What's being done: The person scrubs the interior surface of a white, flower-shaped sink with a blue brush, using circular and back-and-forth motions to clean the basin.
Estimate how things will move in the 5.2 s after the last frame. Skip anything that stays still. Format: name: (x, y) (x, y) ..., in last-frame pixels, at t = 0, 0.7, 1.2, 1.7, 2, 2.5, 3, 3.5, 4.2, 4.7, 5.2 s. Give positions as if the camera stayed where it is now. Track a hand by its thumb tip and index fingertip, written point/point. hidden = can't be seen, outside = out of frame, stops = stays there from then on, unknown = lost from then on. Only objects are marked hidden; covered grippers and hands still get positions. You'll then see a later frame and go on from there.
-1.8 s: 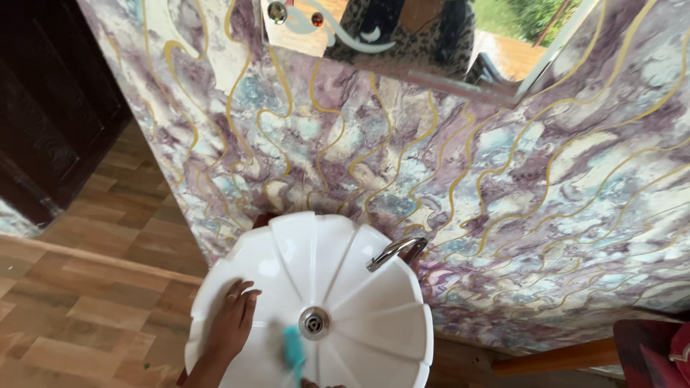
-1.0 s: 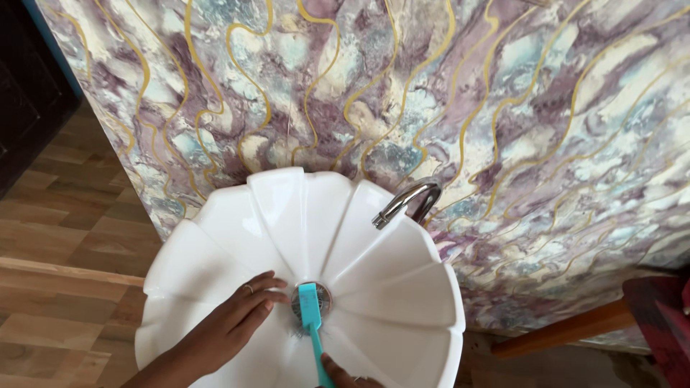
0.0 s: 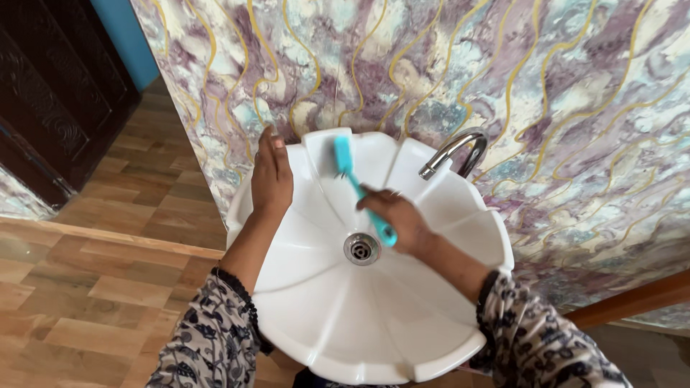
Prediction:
turquoise scrub brush: (359, 191) (348, 232) (334, 239) (357, 204) (382, 189) (337, 248) (367, 265) (382, 257) (322, 259) (326, 251) (334, 211)
left hand: (276, 141)/(269, 128) (263, 138)/(259, 123) (267, 137)/(268, 124) (280, 138)/(284, 132) (290, 143)/(287, 136) (291, 144)/(291, 142) (305, 156)/(302, 167) (310, 159)/(303, 173) (300, 154)/(298, 163) (292, 152)/(291, 151) (288, 150)/(287, 150)
right hand: (368, 241)/(353, 219) (366, 267)/(346, 249) (362, 269)/(337, 249) (362, 246)/(350, 229) (374, 239)/(364, 220) (364, 279)/(345, 256) (377, 301)/(367, 285) (401, 268)/(378, 265) (351, 289)/(321, 272) (352, 278)/(325, 265) (357, 257)/(331, 229)

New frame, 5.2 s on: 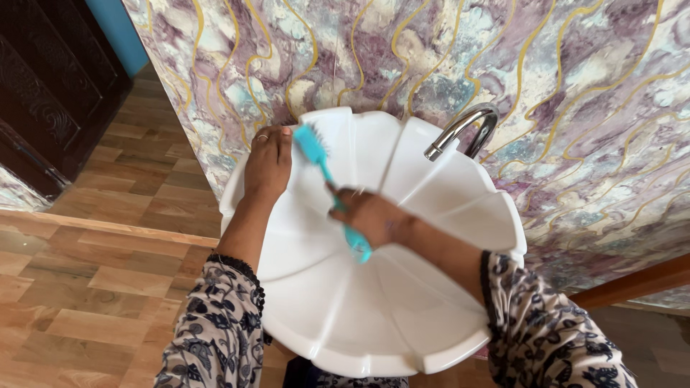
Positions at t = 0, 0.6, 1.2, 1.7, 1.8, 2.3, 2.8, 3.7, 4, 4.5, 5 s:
turquoise scrub brush: (335, 195) (351, 199) (322, 235) (330, 211) (366, 171) (374, 164) (367, 177) (350, 190) (341, 202) (392, 191) (350, 213)
left hand: (285, 132)/(284, 133) (288, 133)/(288, 135) (287, 132)/(294, 137) (287, 129)/(294, 135) (287, 130)/(294, 136) (287, 126)/(293, 131) (281, 124)/(279, 118) (278, 122)/(276, 113) stops
right hand: (360, 243)/(332, 214) (358, 242)/(337, 214) (350, 265)/(321, 243) (354, 253)/(325, 222) (367, 213)/(351, 183) (371, 212)/(357, 177) (370, 217)/(355, 187) (357, 236)/(338, 197) (354, 243)/(333, 213) (365, 227)/(373, 215) (347, 249)/(335, 226)

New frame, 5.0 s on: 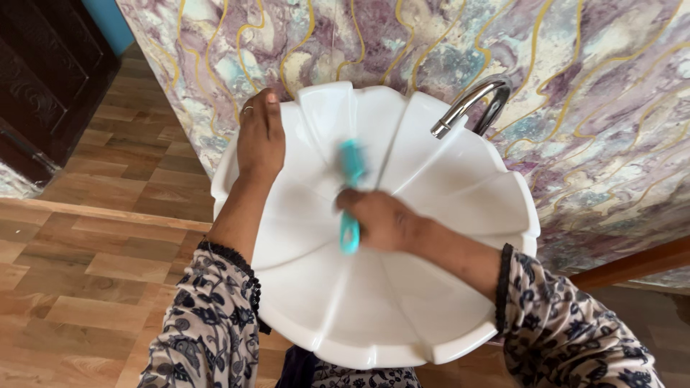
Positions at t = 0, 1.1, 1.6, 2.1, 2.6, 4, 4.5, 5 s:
turquoise scrub brush: (351, 196) (337, 184) (354, 158) (379, 154) (349, 192) (326, 242) (313, 240) (364, 182)
right hand: (348, 234)/(336, 210) (349, 220)/(325, 194) (355, 209)/(337, 175) (369, 198)/(359, 171) (358, 233)/(338, 202) (359, 271)/(323, 245) (351, 271)/(314, 238) (368, 221)/(361, 197)

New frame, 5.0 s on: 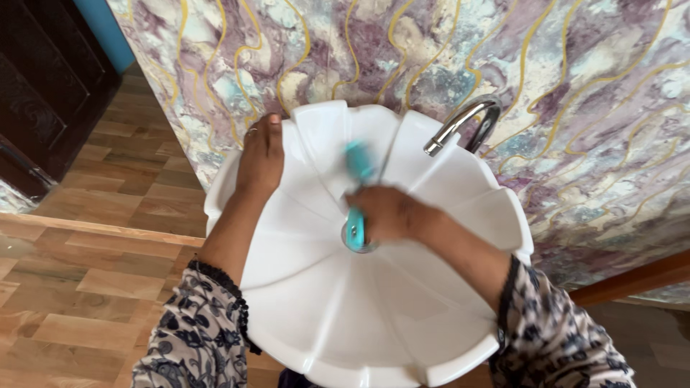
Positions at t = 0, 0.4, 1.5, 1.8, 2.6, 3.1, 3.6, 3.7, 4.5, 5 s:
turquoise scrub brush: (358, 197) (366, 190) (337, 199) (346, 204) (316, 240) (328, 238) (324, 250) (338, 218) (357, 212) (354, 207)
left hand: (273, 119)/(273, 119) (271, 120)/(271, 120) (274, 121)/(276, 122) (276, 122)/(278, 125) (284, 124)/(289, 123) (287, 125)/(289, 126) (282, 121)/(284, 121) (282, 121)/(284, 121) (281, 121)/(282, 122) (283, 122)/(285, 131)
right hand: (362, 236)/(356, 213) (363, 223)/(360, 212) (349, 220)/(327, 201) (343, 222)/(330, 203) (327, 261)/(305, 234) (339, 250)/(323, 244) (344, 257)/(323, 248) (353, 236)/(333, 224) (356, 233)/(348, 224) (354, 231)/(338, 214)

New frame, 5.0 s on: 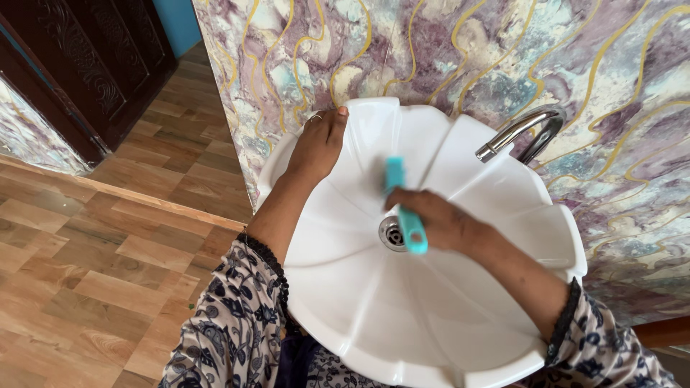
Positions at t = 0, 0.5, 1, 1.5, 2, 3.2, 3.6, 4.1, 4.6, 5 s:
turquoise scrub brush: (402, 205) (424, 181) (403, 199) (369, 231) (377, 228) (402, 223) (399, 235) (407, 222) (413, 217) (393, 236)
right hand: (399, 228)/(385, 209) (418, 208)/(410, 192) (408, 211)/(398, 192) (384, 246)/(367, 237) (388, 247)/(370, 238) (400, 238)/(399, 238) (404, 259)/(407, 259) (408, 246)/(409, 244) (412, 238)/(403, 236) (394, 266)/(378, 257)

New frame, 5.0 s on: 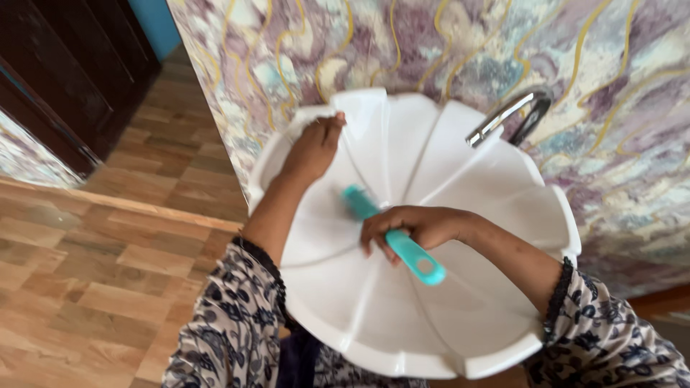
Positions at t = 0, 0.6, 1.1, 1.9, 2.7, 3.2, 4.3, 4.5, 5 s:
turquoise scrub brush: (389, 232) (417, 176) (438, 159) (393, 178) (454, 137) (439, 152) (406, 174) (407, 170) (424, 155)
left hand: (340, 118)/(340, 130) (339, 128)/(339, 135) (339, 124)/(340, 135) (337, 129)/(339, 136) (342, 133)/(343, 141) (345, 134)/(344, 140) (334, 118)/(337, 127) stops
right hand: (392, 261)/(376, 254) (396, 172)/(413, 165) (443, 131)/(442, 130) (411, 171)/(396, 179) (468, 119)/(456, 128) (455, 133)/(439, 141) (412, 164)/(405, 168) (409, 178)/(401, 176) (423, 149)/(415, 147)

